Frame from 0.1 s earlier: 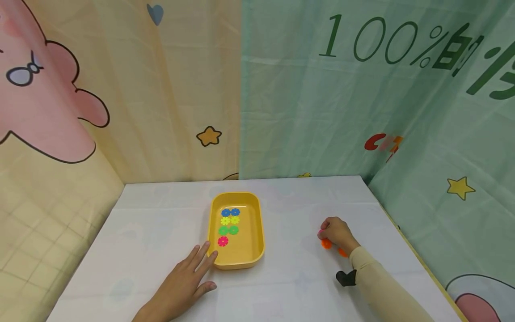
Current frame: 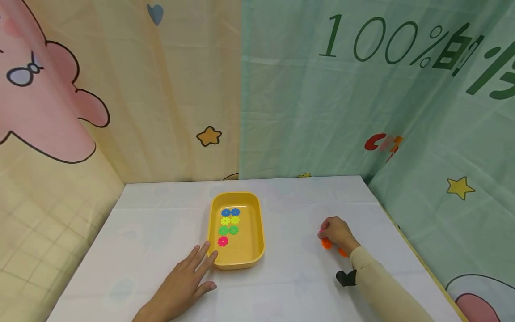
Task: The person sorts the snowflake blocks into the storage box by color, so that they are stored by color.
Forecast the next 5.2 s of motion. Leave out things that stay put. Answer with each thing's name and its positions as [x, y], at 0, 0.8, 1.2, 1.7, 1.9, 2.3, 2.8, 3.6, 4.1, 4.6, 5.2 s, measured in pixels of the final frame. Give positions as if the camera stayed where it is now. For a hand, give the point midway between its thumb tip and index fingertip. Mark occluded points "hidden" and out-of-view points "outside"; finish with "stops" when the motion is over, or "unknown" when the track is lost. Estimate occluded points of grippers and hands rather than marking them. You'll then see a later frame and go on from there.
pink snowflake block: [321, 233] [321, 229] [322, 224] [319, 219] [317, 216] [308, 210] [297, 207] [267, 205] [248, 214] [238, 224] [233, 233]
right hand: [321, 235] [323, 226] [323, 222] [322, 217] [319, 213] [310, 207] [299, 204] [267, 203] [248, 211] [238, 222] [233, 233]

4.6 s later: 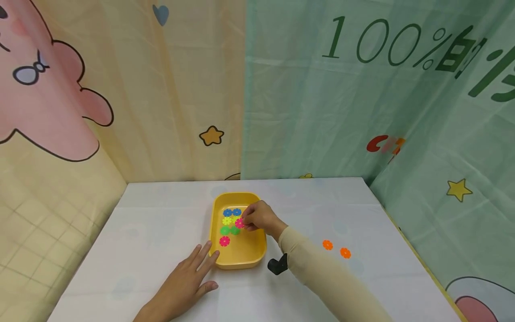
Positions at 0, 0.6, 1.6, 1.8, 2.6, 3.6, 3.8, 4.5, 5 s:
pink snowflake block: [240, 224] [235, 233] [235, 240] stops
right hand: [240, 222] [235, 233] [236, 234] [236, 233] [280, 214] [327, 234] [328, 238] [326, 244] [326, 245]

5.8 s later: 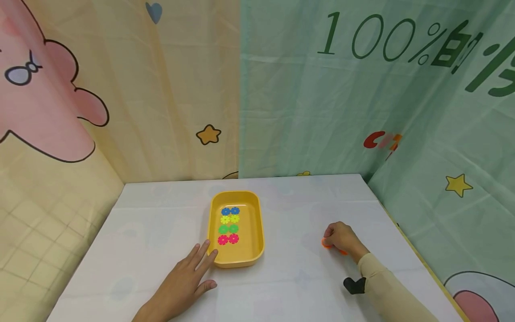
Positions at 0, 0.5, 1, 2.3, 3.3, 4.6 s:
orange snowflake block: [326, 242] [325, 242] [317, 230] [275, 207] [236, 223] [223, 251]
right hand: [325, 244] [323, 238] [316, 226] [275, 205] [236, 220] [223, 248]

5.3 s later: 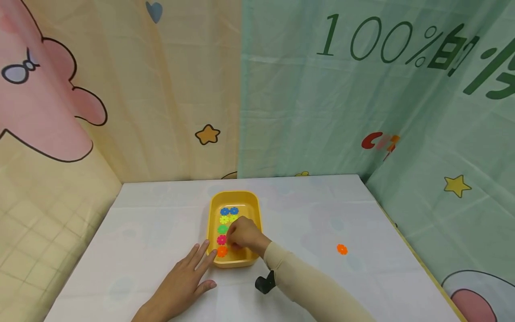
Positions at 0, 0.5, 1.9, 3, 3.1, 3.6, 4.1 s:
right hand: [225, 242] [248, 229] [342, 241] [341, 252] [341, 252] [343, 251] [341, 241]

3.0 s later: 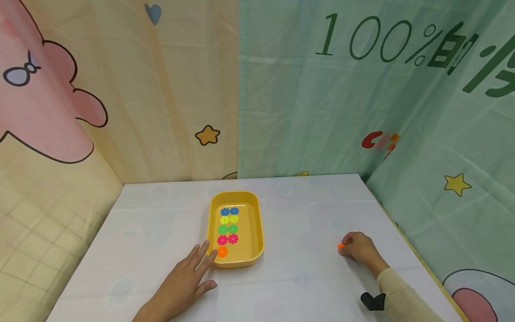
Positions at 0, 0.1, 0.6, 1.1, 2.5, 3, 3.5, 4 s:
orange snowflake block: [342, 247] [342, 247] [342, 249] [340, 242] [299, 204] [281, 206] [262, 213] [248, 221]
right hand: [342, 251] [342, 251] [344, 250] [342, 240] [300, 201] [281, 201] [261, 210] [247, 219]

